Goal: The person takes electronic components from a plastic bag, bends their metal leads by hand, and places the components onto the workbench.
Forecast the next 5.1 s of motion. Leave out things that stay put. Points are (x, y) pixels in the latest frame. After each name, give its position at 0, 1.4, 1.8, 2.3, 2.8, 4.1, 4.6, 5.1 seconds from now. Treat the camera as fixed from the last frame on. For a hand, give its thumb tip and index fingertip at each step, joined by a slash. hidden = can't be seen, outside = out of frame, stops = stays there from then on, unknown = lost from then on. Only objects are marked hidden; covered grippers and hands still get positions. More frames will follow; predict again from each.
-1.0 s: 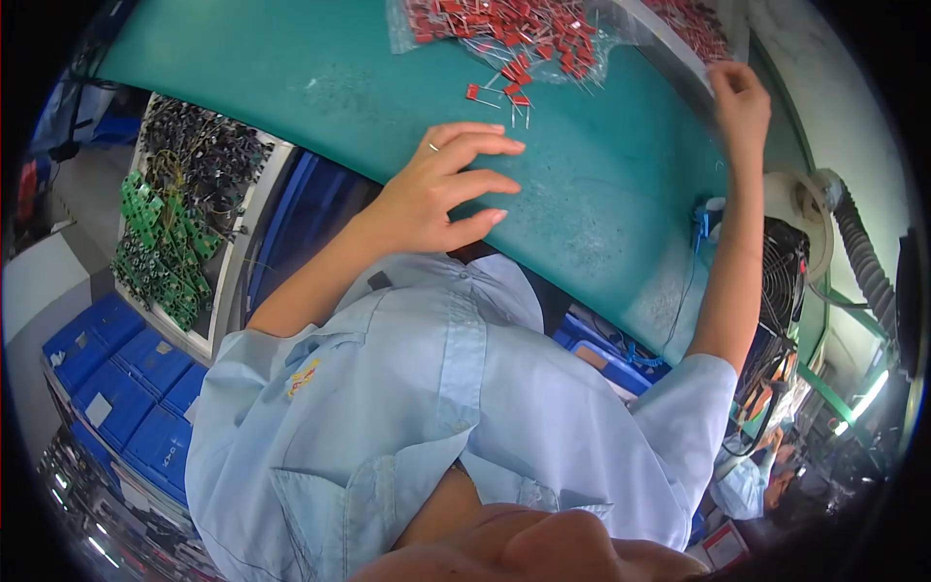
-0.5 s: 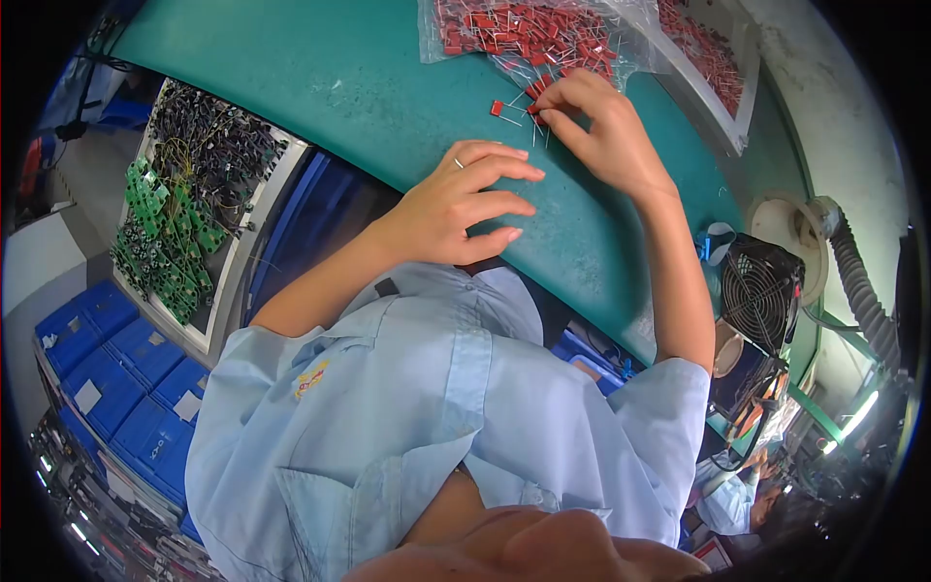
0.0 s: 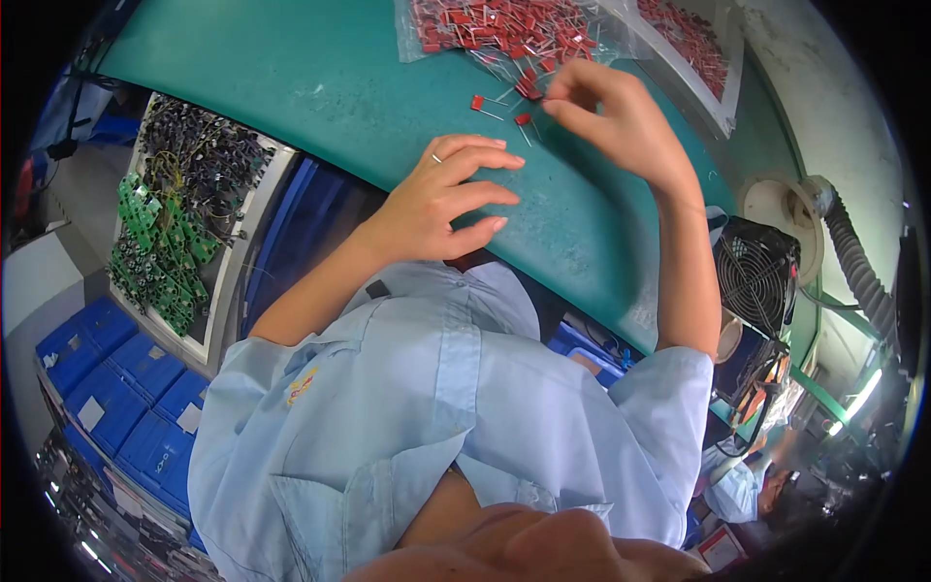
red capacitor with wire leads: (540, 96) (602, 190) hidden hidden hidden hidden hidden hidden
red capacitor with wire leads: (522, 119) (522, 119) (522, 119) (520, 123) (601, 194) (666, 122) hidden hidden
right hand: (554, 113)/(560, 108) (597, 200)/(603, 199) (714, 67)/(719, 66) (528, 125)/(532, 116) (605, 198)/(607, 197) (671, 130)/(671, 129) (509, 98)/(509, 85) (539, 116)/(531, 110)

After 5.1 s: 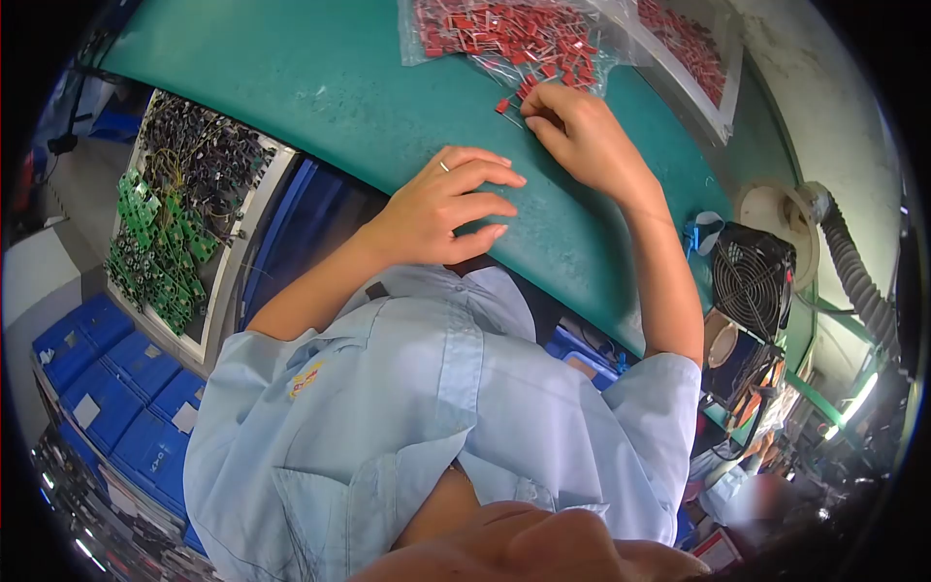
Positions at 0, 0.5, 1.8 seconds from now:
red capacitor with wire leads: (502, 106) (527, 131) (585, 172)
right hand: (539, 122)/(532, 115) (536, 130)/(542, 126) (589, 177)/(597, 177)

